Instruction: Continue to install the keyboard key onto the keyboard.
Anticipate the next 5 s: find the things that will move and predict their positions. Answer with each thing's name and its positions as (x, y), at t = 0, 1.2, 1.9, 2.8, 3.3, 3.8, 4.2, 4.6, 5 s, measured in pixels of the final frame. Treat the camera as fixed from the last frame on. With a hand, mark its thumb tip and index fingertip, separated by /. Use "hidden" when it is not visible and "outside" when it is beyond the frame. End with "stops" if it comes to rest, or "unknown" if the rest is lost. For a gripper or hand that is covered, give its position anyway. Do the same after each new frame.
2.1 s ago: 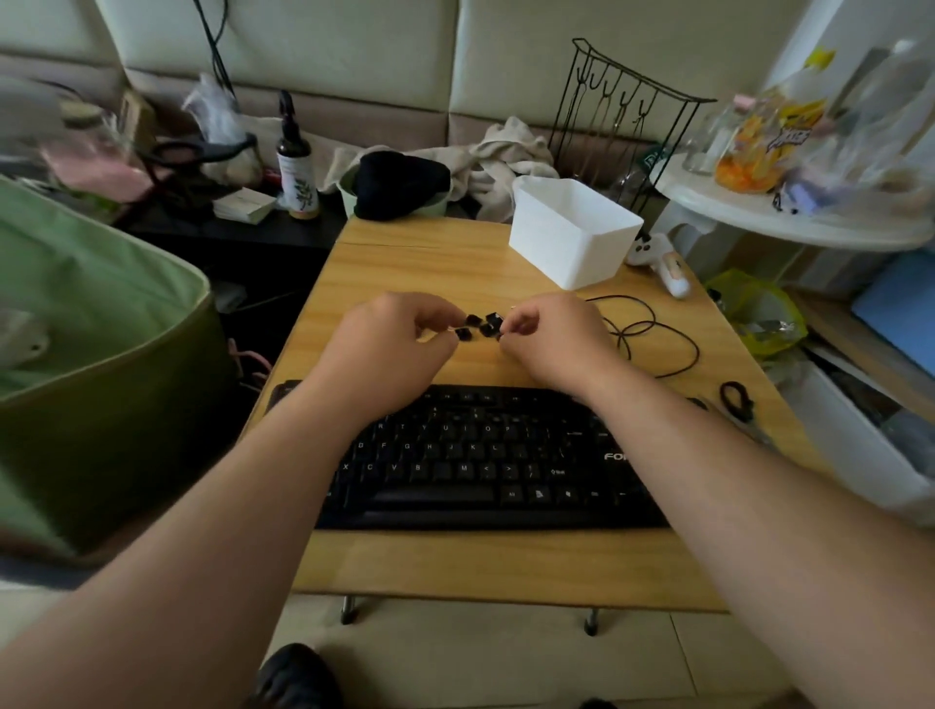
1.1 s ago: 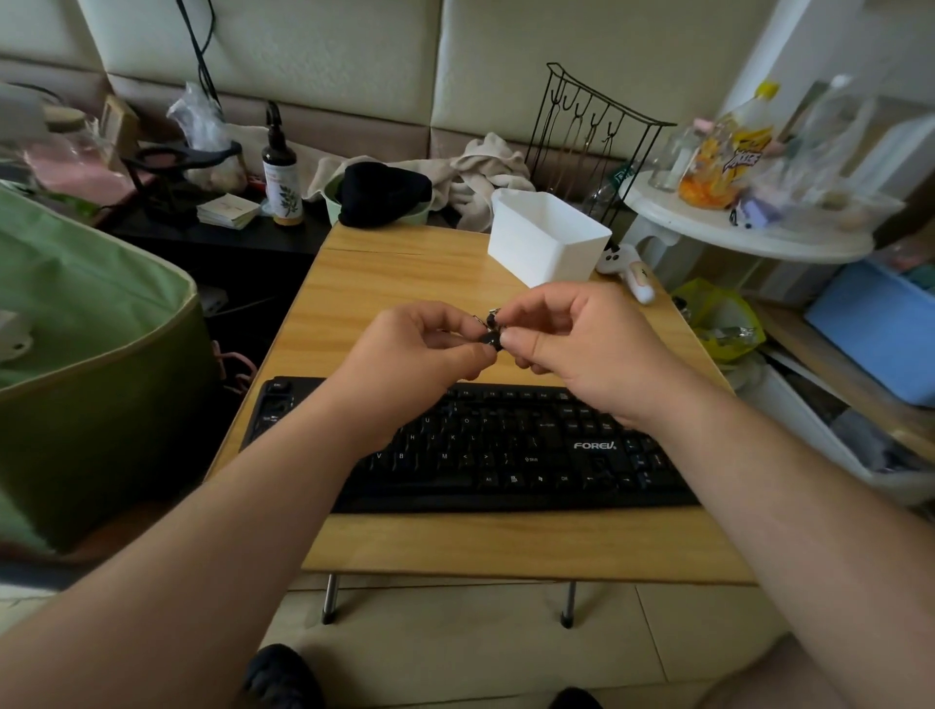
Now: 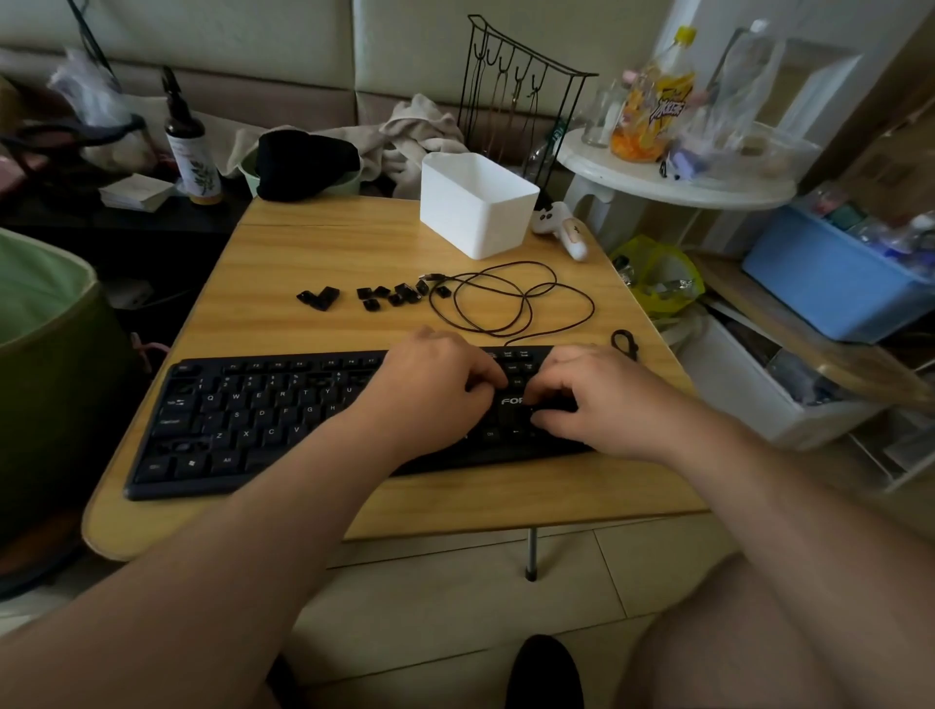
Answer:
small black keycap: (394, 300) (394, 300) (394, 300) (402, 271) (418, 280) (427, 292) (442, 330) (470, 333) (422, 358)
left hand: (488, 376)/(509, 378) (500, 392)/(528, 391) (374, 312)/(392, 311) (392, 285)/(395, 252) (407, 293)/(407, 265) (410, 299)/(410, 289) (393, 333)/(408, 321) (372, 335)/(394, 329) (371, 343)/(391, 341)
right hand: (529, 415)/(519, 397) (528, 413)/(523, 413) (449, 296)/(436, 290) (399, 270)/(389, 272) (419, 277)/(404, 278) (428, 300)/(416, 281) (439, 338)/(435, 323) (467, 339)/(464, 328) (417, 366)/(411, 354)

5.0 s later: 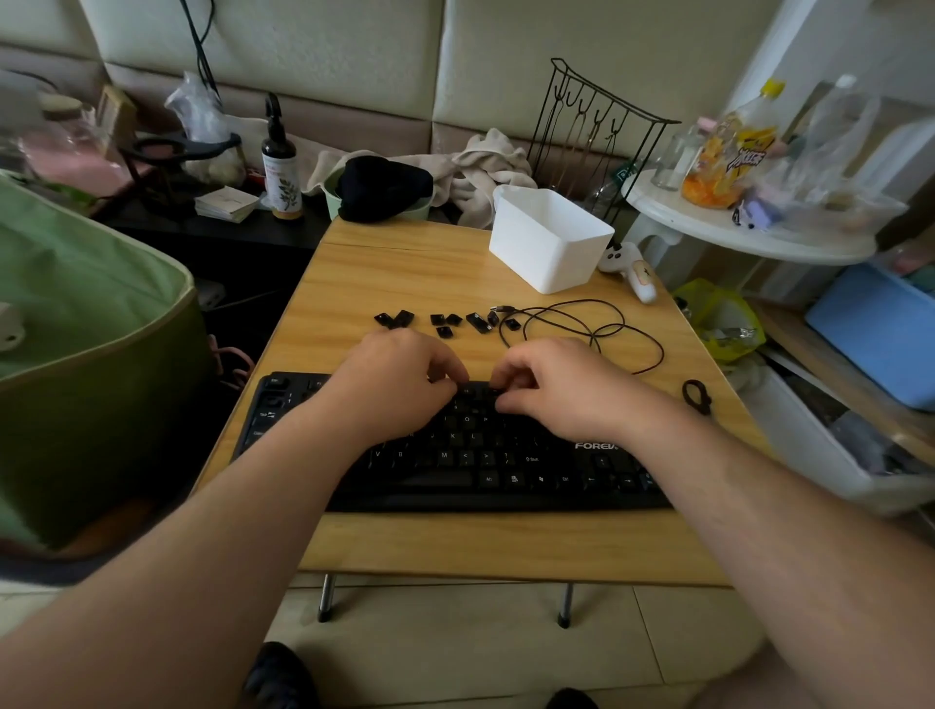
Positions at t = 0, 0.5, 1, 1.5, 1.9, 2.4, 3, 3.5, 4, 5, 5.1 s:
left hand: (453, 374)/(470, 374) (414, 361)/(427, 352) (472, 376)/(478, 372) (493, 386)/(486, 385) (493, 388)/(485, 388) (451, 376)/(472, 373) (455, 379)/(476, 386) (456, 377)/(473, 375) (453, 376)/(472, 375) (466, 374)/(476, 369) (485, 373)/(481, 366)
right hand: (494, 401)/(489, 388) (503, 400)/(495, 389) (495, 410)/(492, 397) (499, 412)/(494, 406) (500, 409)/(494, 405) (494, 406)/(496, 405) (505, 392)/(498, 399) (502, 403)/(497, 410) (502, 400)/(484, 402) (487, 391)/(507, 389) (485, 404)/(505, 396)

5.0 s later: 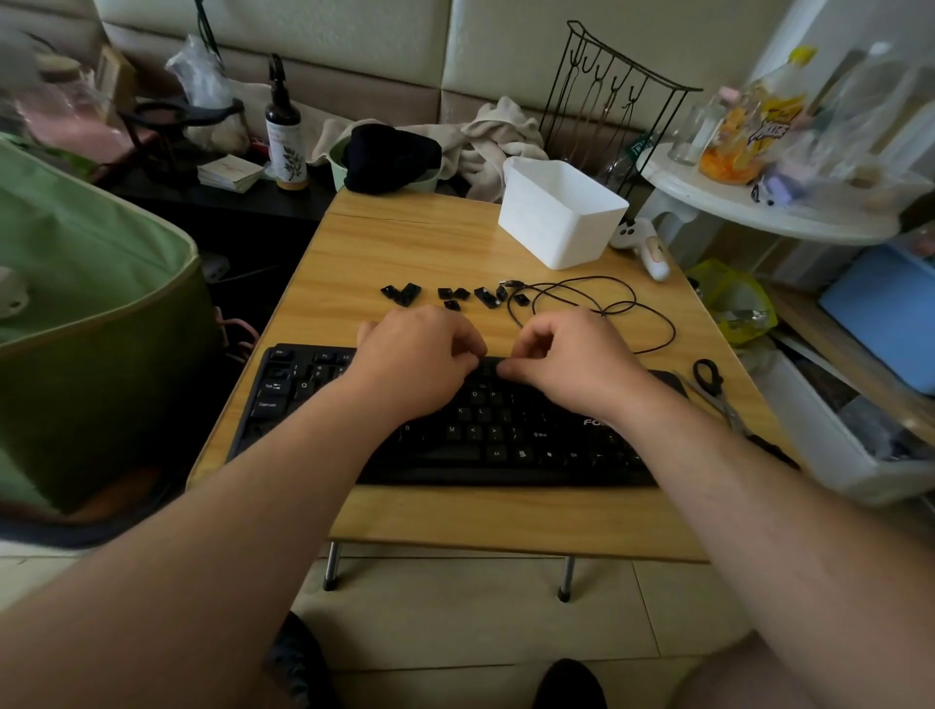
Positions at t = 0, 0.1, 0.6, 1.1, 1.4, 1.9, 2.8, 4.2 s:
small black keycap: (451, 304) (451, 304) (473, 304) (498, 303) (513, 305) (518, 310) (473, 340) (440, 368)
left hand: (474, 347)/(485, 342) (494, 346)/(490, 340) (448, 315)/(445, 321) (494, 317)/(495, 292) (510, 328)/(507, 295) (511, 322)/(521, 298) (470, 337)/(471, 304) (444, 357)/(436, 359)
right hand: (495, 365)/(516, 363) (494, 378)/(514, 371) (449, 309)/(443, 305) (502, 303)/(490, 300) (520, 306)/(507, 301) (528, 304)/(511, 277) (473, 350)/(465, 342) (445, 376)/(441, 374)

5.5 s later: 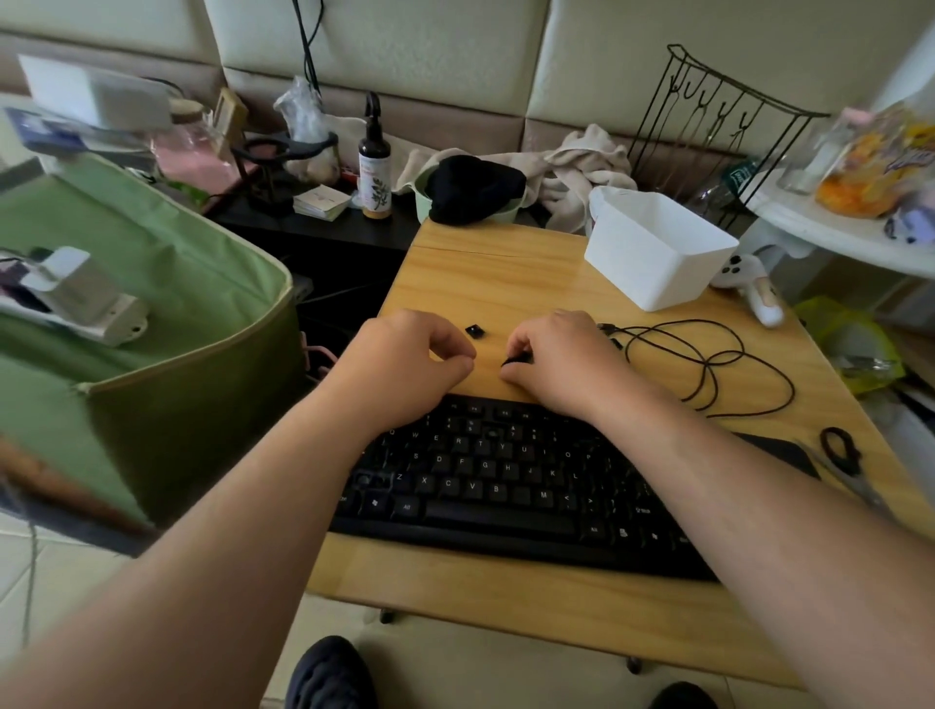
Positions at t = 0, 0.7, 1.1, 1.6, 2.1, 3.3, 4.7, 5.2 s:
wide black keycap: (517, 360) (515, 338) (512, 339) (411, 377) (388, 398) (358, 459) (367, 454) (369, 462)
left hand: (469, 352)/(473, 351) (505, 350)/(505, 328) (513, 362)/(504, 361) (400, 356)/(404, 372) (359, 381)/(367, 408) (345, 460)/(342, 460) (360, 464)/(339, 471) (360, 461)/(336, 470)
right hand: (501, 366)/(508, 361) (536, 332)/(517, 330) (513, 330)/(483, 314) (425, 382)/(408, 374) (413, 387)/(395, 401) (363, 475)/(368, 475) (372, 462)/(371, 461) (376, 462)/(373, 472)

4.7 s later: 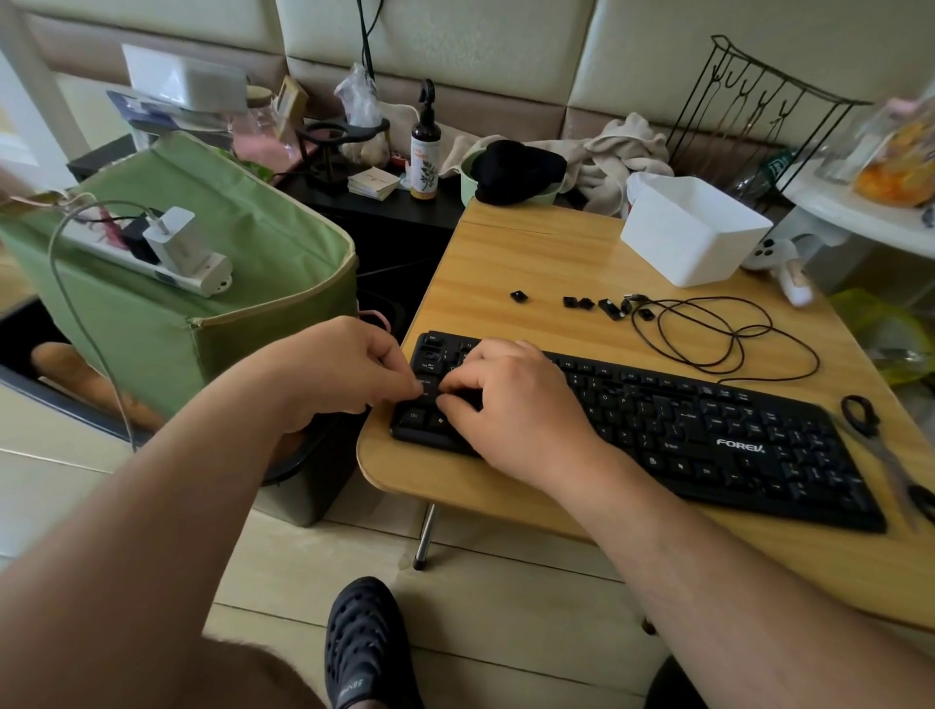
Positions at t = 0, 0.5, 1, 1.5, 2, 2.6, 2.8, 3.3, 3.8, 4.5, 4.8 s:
small black keycap: (519, 295) (519, 295) (519, 295) (519, 295) (519, 295) (519, 295) (519, 295) (519, 295) (519, 295) (506, 299) (512, 277)
left hand: (425, 392)/(408, 396) (425, 391)/(405, 396) (425, 387)/(408, 389) (424, 385)/(415, 387) (421, 388)/(413, 392) (423, 388)/(417, 391) (409, 399)/(418, 390) (411, 387)/(415, 390) (471, 308)/(472, 315) (491, 291)/(501, 278) (506, 283)/(506, 262)
right hand: (438, 388)/(435, 390) (441, 388)/(438, 397) (432, 385)/(442, 393) (434, 386)/(441, 392) (433, 388)/(443, 403) (437, 386)/(442, 393) (435, 388)/(442, 398) (447, 389)/(440, 392) (529, 293)/(521, 277) (504, 294)/(502, 297) (517, 271)/(507, 274)

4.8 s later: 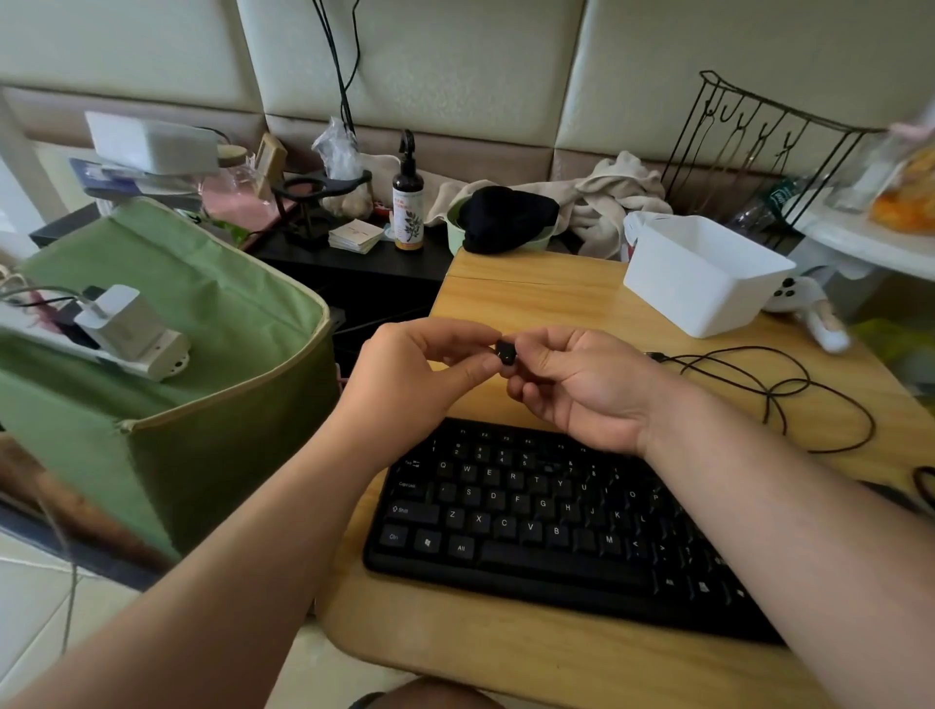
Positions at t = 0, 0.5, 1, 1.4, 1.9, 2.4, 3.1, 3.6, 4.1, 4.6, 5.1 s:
small black keycap: (505, 352) (486, 368) (428, 405) (407, 435) (411, 435) (408, 434) (414, 443) (417, 439) (418, 441) (416, 441) (425, 441)
left hand: (499, 361)/(498, 335) (472, 372)/(491, 347) (422, 395)/(418, 374) (404, 424)/(406, 434) (407, 427)/(405, 428) (406, 435)/(407, 439) (405, 447)/(416, 432) (409, 435)/(421, 434) (413, 431)/(416, 440) (413, 435)/(416, 443) (416, 425)/(408, 421)
right hand: (511, 346)/(500, 349) (495, 371)/(486, 348) (424, 409)/(415, 394) (405, 454)/(411, 445) (412, 439)/(417, 452) (416, 439)/(415, 450) (412, 441)/(416, 445) (422, 426)/(418, 439) (435, 423)/(423, 442) (420, 427)/(424, 440) (445, 396)/(454, 392)

